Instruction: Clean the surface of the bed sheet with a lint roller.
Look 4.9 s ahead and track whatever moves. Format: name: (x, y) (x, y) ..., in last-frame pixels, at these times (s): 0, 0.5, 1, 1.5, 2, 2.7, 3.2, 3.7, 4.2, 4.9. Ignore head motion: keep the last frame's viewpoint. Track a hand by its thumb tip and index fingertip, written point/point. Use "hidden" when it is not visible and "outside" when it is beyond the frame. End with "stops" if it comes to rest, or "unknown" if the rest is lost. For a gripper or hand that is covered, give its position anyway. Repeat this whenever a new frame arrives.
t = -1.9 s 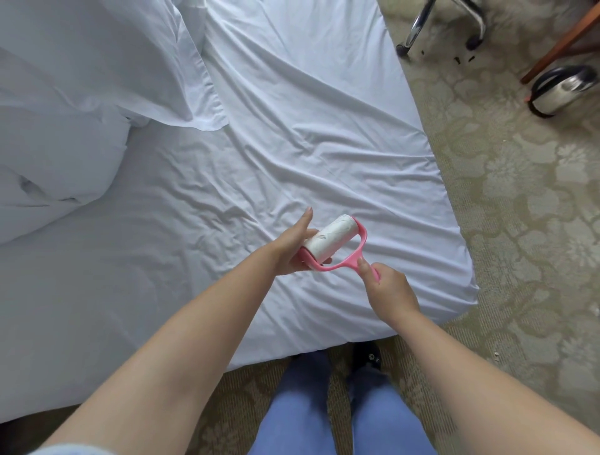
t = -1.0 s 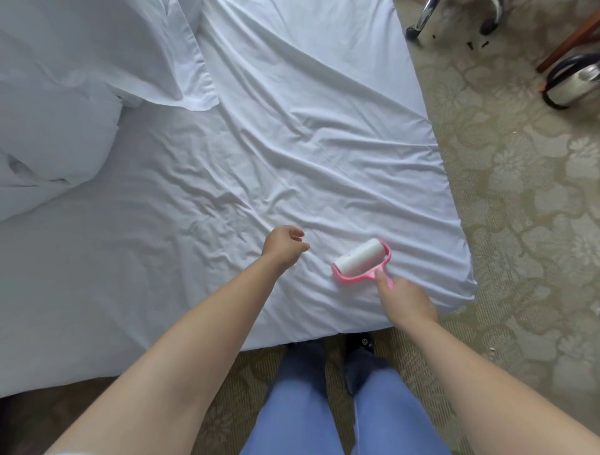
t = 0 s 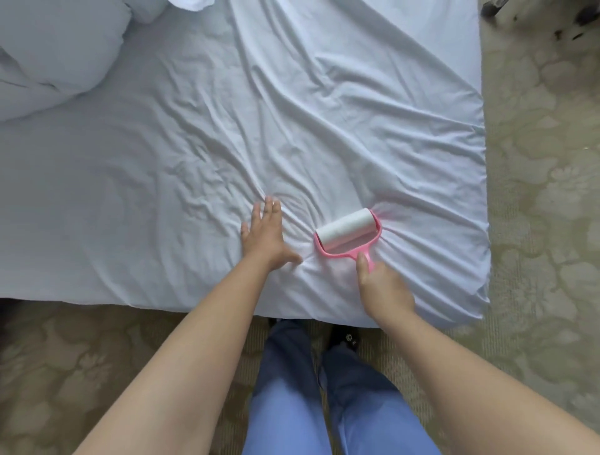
pink lint roller: (350, 236) (345, 228) (335, 214) (324, 187) (340, 196) (376, 209) (360, 226) (323, 161) (332, 182) (328, 175)
left hand: (300, 258)/(273, 197) (302, 261)/(280, 209) (303, 280)/(289, 230) (284, 247)/(275, 201) (290, 242)/(279, 200) (307, 255)/(291, 212) (302, 263)/(287, 228) (313, 231)/(279, 176) (312, 235)/(278, 178) (314, 228)/(274, 181)
right hand: (362, 250)/(370, 273) (356, 240)/(361, 262) (346, 225)/(351, 246) (332, 200)/(349, 203) (346, 222)/(345, 196) (382, 236)/(385, 203) (369, 250)/(368, 219) (333, 184)/(330, 161) (342, 209)/(339, 181) (337, 203)/(336, 176)

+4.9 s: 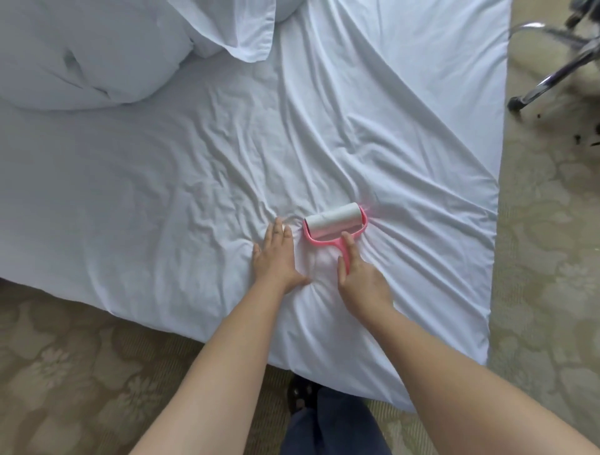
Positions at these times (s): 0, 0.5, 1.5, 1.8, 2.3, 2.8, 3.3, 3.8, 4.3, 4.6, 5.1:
pink lint roller: (337, 227) (351, 271) (427, 253) (489, 264) outside outside outside outside outside outside outside
left hand: (312, 275)/(283, 220) (307, 291)/(289, 239) (343, 314)/(336, 261) (386, 290)/(374, 240) (574, 234)/(523, 179) (552, 90)/(509, 47) outside outside outside outside outside
right hand: (340, 257)/(345, 230) (354, 305)/(362, 270) (431, 282)/(442, 251) (500, 308)/(512, 260) outside outside outside outside outside outside outside

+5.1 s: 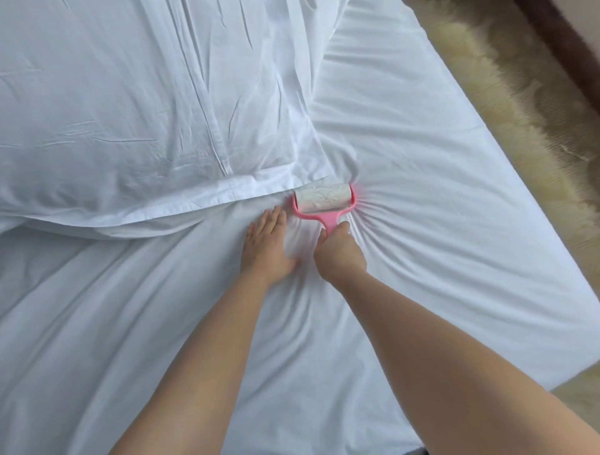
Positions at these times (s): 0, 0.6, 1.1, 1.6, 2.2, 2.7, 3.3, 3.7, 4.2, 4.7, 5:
pink lint roller: (324, 204) (349, 307) (356, 337) (327, 220) (351, 290) (336, 247) (343, 267) (342, 261) (341, 264) (361, 312) (359, 323)
left hand: (298, 254)/(277, 206) (301, 331)/(282, 274) (310, 350)/(290, 293) (300, 273)/(277, 222) (315, 297)/(292, 246) (292, 280)/(276, 233) (297, 300)/(284, 251) (302, 296)/(286, 248) (305, 289)/(283, 244) (307, 307)/(301, 286) (316, 316)/(317, 309)
right hand: (327, 229)/(336, 234) (354, 337)/(361, 341) (364, 370)/(371, 376) (335, 248)/(343, 249) (358, 325)/(368, 334) (344, 280)/(353, 288) (353, 297)/(362, 305) (351, 292)/(360, 301) (350, 296)/(361, 305) (368, 351)/(380, 359) (364, 365)/(376, 368)

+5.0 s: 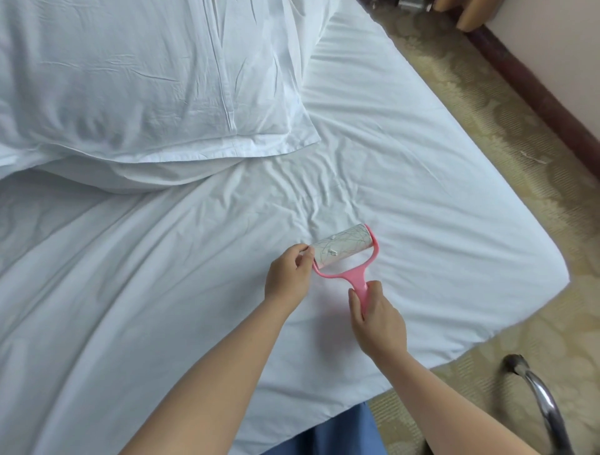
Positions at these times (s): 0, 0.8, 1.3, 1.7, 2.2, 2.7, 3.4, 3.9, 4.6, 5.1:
pink lint roller: (347, 254) (339, 263) (332, 257) (341, 253) (334, 244) (335, 238) (333, 242) (331, 243) (324, 243) (322, 243)
left hand: (309, 247)/(310, 247) (315, 270)/(309, 256) (322, 260)/(305, 228) (318, 237)/(314, 229) (336, 230)/(330, 223) (330, 221)/(333, 217) (319, 220)/(327, 224) (325, 220)/(323, 221) (327, 237)/(310, 225) (327, 233)/(308, 212)
right hand: (353, 290)/(364, 295) (347, 301)/(358, 305) (348, 291)/(359, 296) (361, 281)/(369, 282) (358, 261)/(361, 265) (343, 225)/(337, 222) (339, 217)/(330, 214) (334, 217)/(327, 219) (323, 220)/(321, 225) (327, 220)/(320, 223)

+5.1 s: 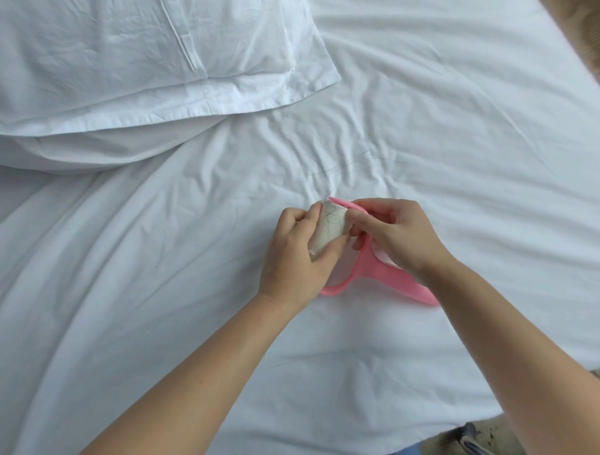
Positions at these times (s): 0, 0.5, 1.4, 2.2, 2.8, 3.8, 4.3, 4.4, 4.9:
pink lint roller: (341, 247) (339, 246) (341, 245) (344, 248) (353, 258) (352, 267) (352, 260) stops
left hand: (349, 234)/(320, 197) (333, 230)/(320, 200) (327, 228)/(323, 209) (349, 242)/(333, 205) (349, 249)/(350, 223) (346, 254)/(357, 232) (357, 248)/(355, 221) (353, 248)/(352, 222) (361, 247)/(340, 212)
right hand: (349, 211)/(337, 216) (341, 206)/(342, 222) (350, 214)/(339, 216) (354, 209)/(343, 215) (362, 224)/(351, 224) (363, 235)/(350, 228) (355, 224)/(348, 221) (351, 223)/(344, 223) (339, 220)/(343, 226)

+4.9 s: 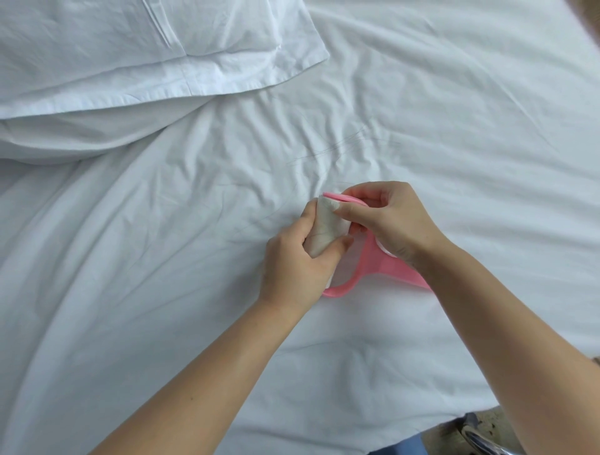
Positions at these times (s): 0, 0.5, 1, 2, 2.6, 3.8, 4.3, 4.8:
pink lint roller: (341, 246) (342, 246) (340, 246) (372, 236) (368, 239) (373, 222) (361, 235) (341, 251)
used white adhesive sheet: hidden hidden hidden (282, 231) (306, 242) (279, 227) (247, 265) (234, 258)
left hand: (352, 232)/(330, 196) (356, 246)/(295, 189) (314, 197)/(318, 206) (183, 209)/(199, 218) (279, 233)/(271, 192) (265, 218)/(268, 215) (210, 265)/(238, 242) (212, 256)/(208, 227)
right hand: (328, 204)/(333, 211) (330, 203)/(333, 207) (326, 199)/(334, 204) (396, 197)/(398, 216) (392, 201)/(388, 216) (415, 197)/(406, 217) (402, 212)/(393, 227) (344, 292)/(377, 199)

